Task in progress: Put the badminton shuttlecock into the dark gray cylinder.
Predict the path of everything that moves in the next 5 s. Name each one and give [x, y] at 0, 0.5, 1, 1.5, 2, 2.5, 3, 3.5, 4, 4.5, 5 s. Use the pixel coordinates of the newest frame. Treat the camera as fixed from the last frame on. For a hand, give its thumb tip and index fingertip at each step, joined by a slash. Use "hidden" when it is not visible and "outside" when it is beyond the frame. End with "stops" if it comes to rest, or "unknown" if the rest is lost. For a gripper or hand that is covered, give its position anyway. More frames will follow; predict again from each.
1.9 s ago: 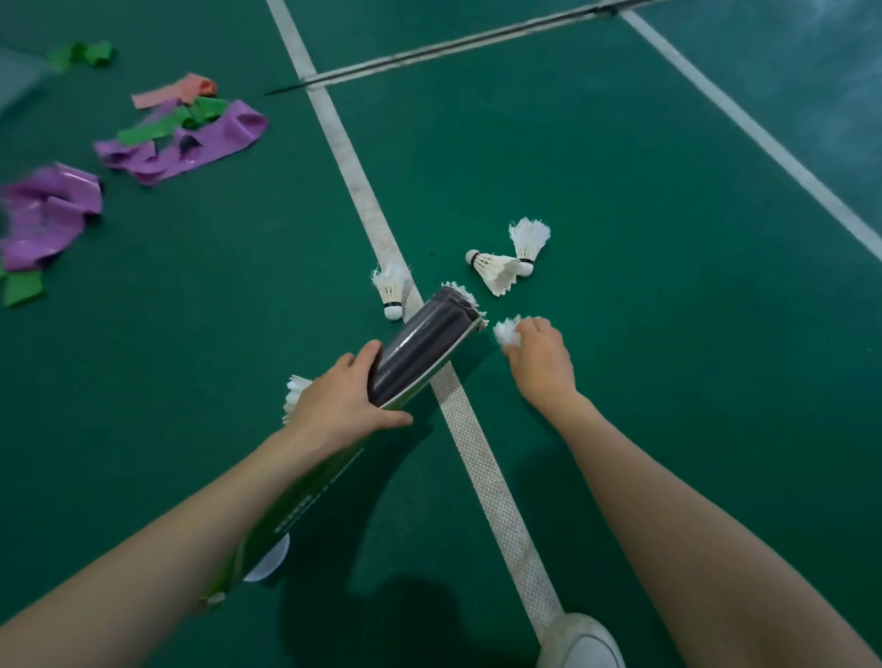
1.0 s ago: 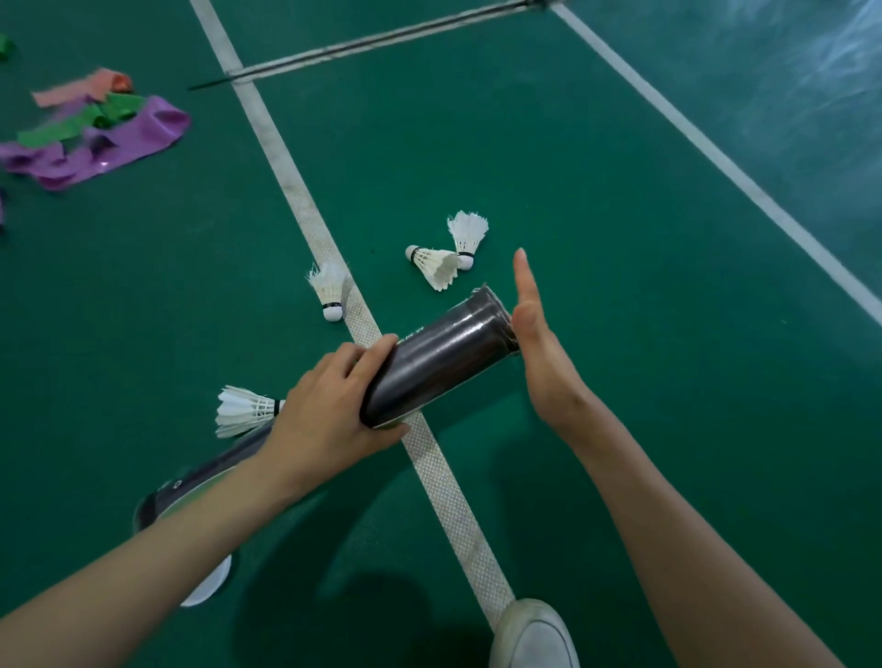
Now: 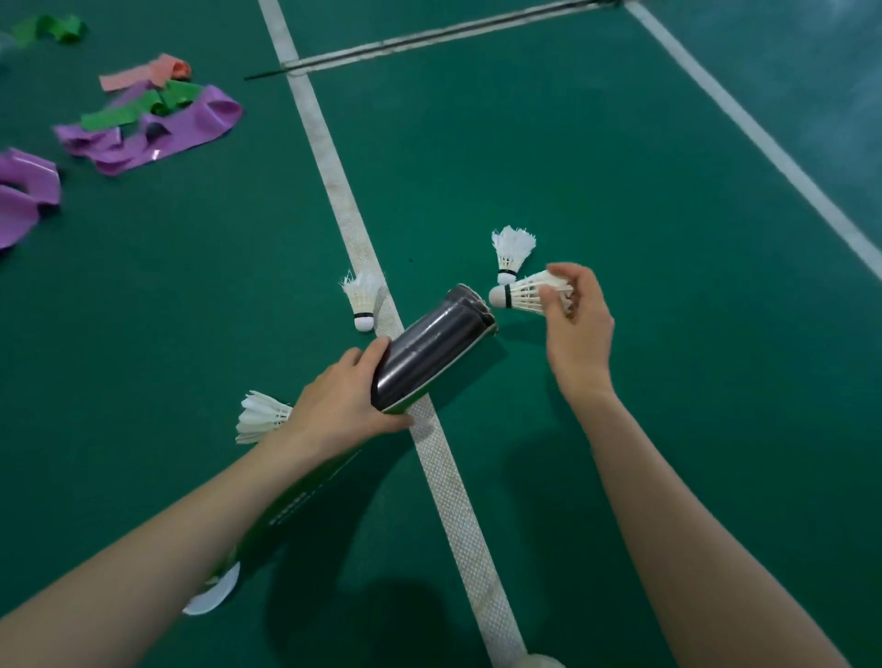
white shuttlecock: [532, 293] [643, 382] hidden hidden hidden hidden hidden hidden hidden hidden hidden
white shuttlecock: [511, 253] [511, 253] [511, 253] [500, 255] [540, 275] [515, 331] hidden hidden hidden hidden hidden
white shuttlecock: [362, 300] [362, 300] [362, 300] [362, 300] [362, 300] [362, 300] [362, 300] [362, 317] [494, 320] [545, 374] hidden
dark gray and green tube: [345, 423] [434, 469] [382, 431] [344, 405] [356, 422] [350, 462] [267, 447] [208, 465] [301, 479] [368, 505] [298, 492]
left hand: [420, 415]/[390, 330] [502, 484]/[491, 375] [468, 418]/[446, 336] [416, 387]/[381, 313] [429, 412]/[401, 323] [419, 467]/[395, 357] [338, 441]/[310, 352] [294, 415]/[245, 358] [389, 462]/[356, 369] [452, 517]/[438, 396] [382, 487]/[367, 383]
right hand: [547, 288]/[547, 271] [681, 360]/[664, 307] [567, 273]/[546, 277] [497, 271]/[509, 220] [567, 269]/[578, 236] [538, 326]/[545, 277] [396, 286]/[407, 282] [362, 312]/[361, 286] [521, 333]/[510, 323] [570, 381]/[585, 322] [482, 333]/[496, 307]

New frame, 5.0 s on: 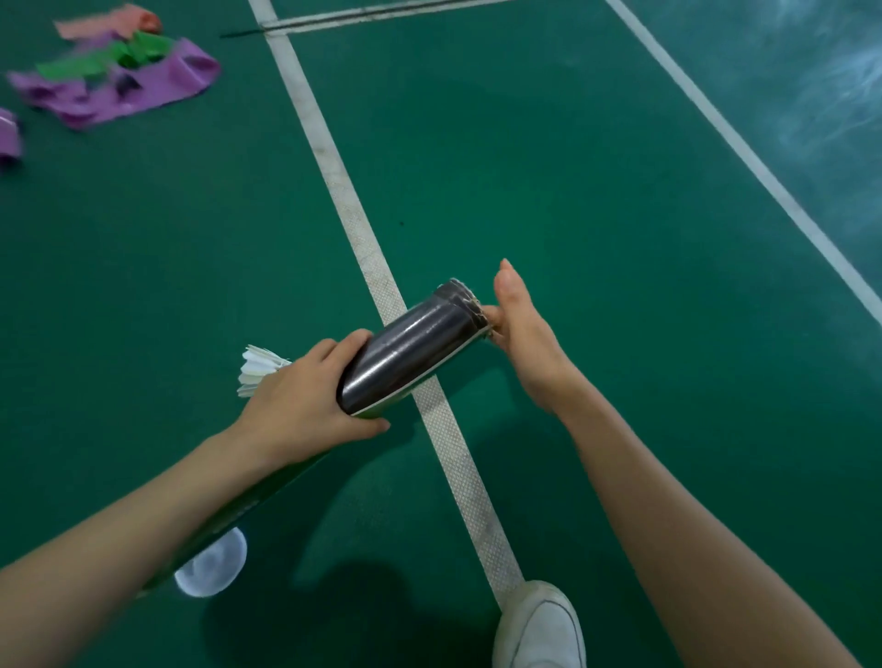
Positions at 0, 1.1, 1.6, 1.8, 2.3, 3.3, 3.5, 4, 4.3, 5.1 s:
white shuttlecock: [263, 372] [438, 299] [607, 287] [594, 297] [529, 290] hidden hidden hidden hidden hidden
dark gray and green tube: [314, 427] [216, 457] [383, 436] [382, 427] [335, 413] [150, 496] [57, 573] [107, 537] [220, 431] [335, 298]
white plastic tube lid: [211, 561] [211, 561] [211, 561] [211, 561] [211, 561] [211, 561] [211, 561] [276, 494] [425, 374] [430, 371]
left hand: [395, 422]/[376, 327] [314, 413]/[267, 342] [462, 433]/[445, 336] [465, 425]/[442, 323] [409, 422]/[392, 327] [238, 456]/[193, 371] [165, 494]/[102, 425] [197, 483]/[134, 404] [302, 404]/[248, 317] [397, 319]/[358, 232]
right hand: [495, 269]/[498, 256] [448, 286]/[459, 288] [625, 280]/[624, 286] [604, 297]/[606, 272] [541, 287]/[536, 263] [324, 388]/[342, 339] [220, 528]/[221, 483] [277, 522]/[249, 474] [412, 387]/[428, 338] [383, 194]/[418, 91]

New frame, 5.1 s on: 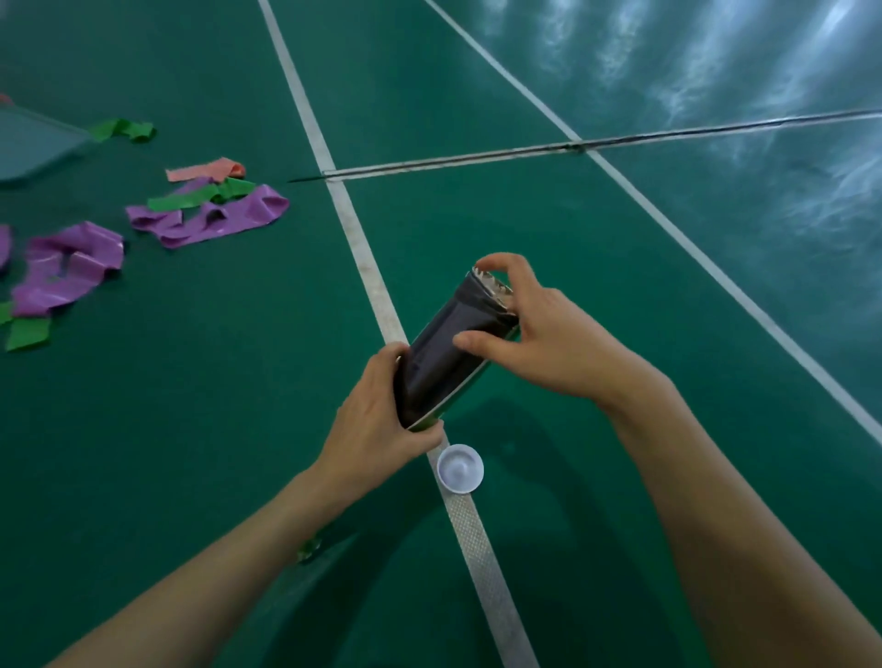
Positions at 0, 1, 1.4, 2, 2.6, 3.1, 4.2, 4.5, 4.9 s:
dark gray and green tube: [400, 406] [307, 479] [289, 499] [469, 411] [581, 372] [579, 375] [579, 397] [577, 409] [579, 399]
white plastic tube lid: [459, 468] [459, 468] [471, 450] [594, 291] [682, 248] [643, 268] [647, 291] [644, 298] [634, 292]
left hand: [443, 423]/[416, 353] [384, 472]/[379, 396] [366, 489]/[361, 410] [514, 428]/[493, 343] [633, 225]/[627, 210] [591, 236]/[600, 227] [580, 244]/[602, 226] [577, 257]/[595, 285] [594, 255]/[589, 295]
right hand: [449, 336]/[473, 264] [465, 428]/[474, 413] [451, 456]/[459, 418] [578, 288]/[570, 252] [685, 216]/[660, 185] [641, 251]/[627, 239] [620, 256]/[632, 257] [616, 258]/[608, 263] [635, 259]/[600, 276]

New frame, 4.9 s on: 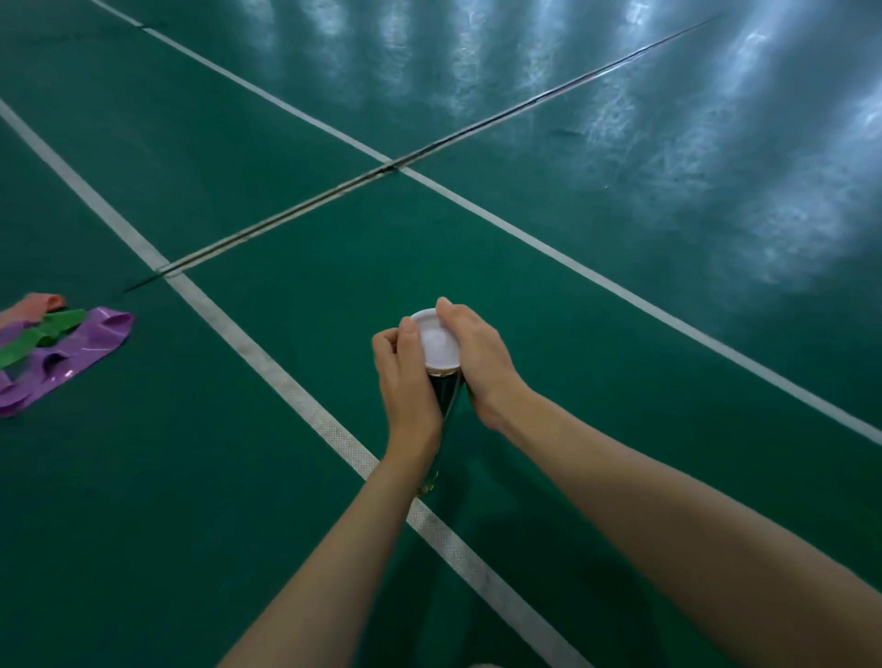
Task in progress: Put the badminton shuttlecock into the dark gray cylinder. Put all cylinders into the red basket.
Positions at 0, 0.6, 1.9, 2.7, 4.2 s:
dark gray and green tube: [441, 406] [568, 438] outside outside outside
white plastic tube lid: [436, 340] [592, 374] outside outside outside
left hand: [410, 316]/[421, 336] [588, 355]/[580, 363] outside outside unknown
right hand: [438, 304]/[423, 321] [619, 331]/[608, 339] outside outside unknown

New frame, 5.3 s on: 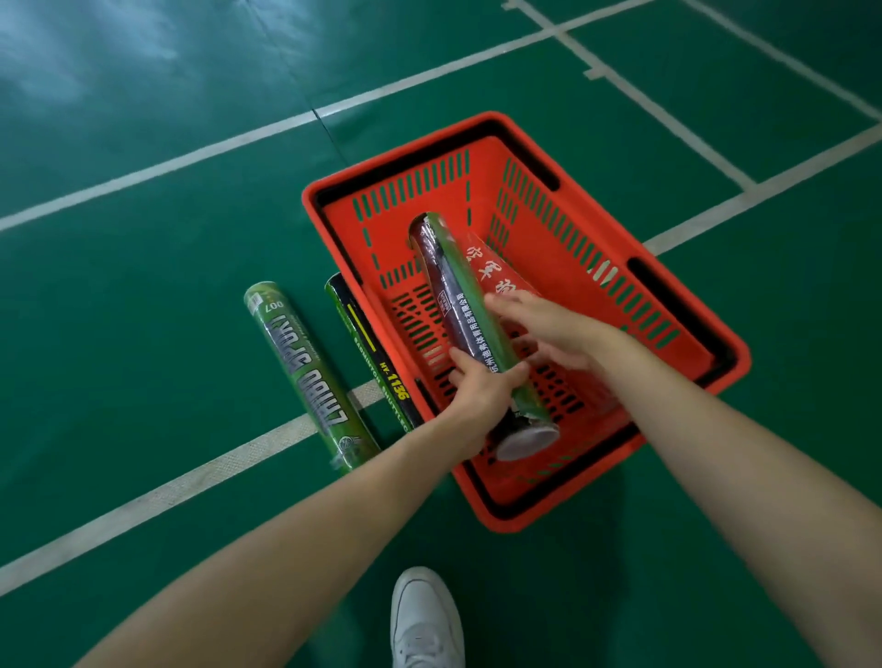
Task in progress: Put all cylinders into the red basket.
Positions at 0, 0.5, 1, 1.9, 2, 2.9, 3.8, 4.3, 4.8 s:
dark gray and green tube: [478, 331] [504, 339] [494, 343] stops
white plastic tube lid: [526, 441] [574, 421] [557, 433] [528, 435] [528, 435] [528, 435] [528, 435] hidden hidden
green and gray tube with silver lettering: [316, 386] [316, 386] [316, 386] [311, 378] [311, 378] [207, 355] [380, 282] [451, 331] [456, 353]
black Hangyu tube: [386, 372] [386, 372] [386, 372] [389, 363] [377, 371] [249, 297] [491, 244] [526, 314] [513, 312]
right hand: [479, 303]/[482, 306] [484, 365]/[501, 311] [457, 273]/[460, 258] [378, 380]/[401, 368] [376, 379]/[388, 370] [247, 367]/[284, 316] [495, 290]/[517, 228] [526, 339]/[542, 295] [534, 351]/[539, 306]

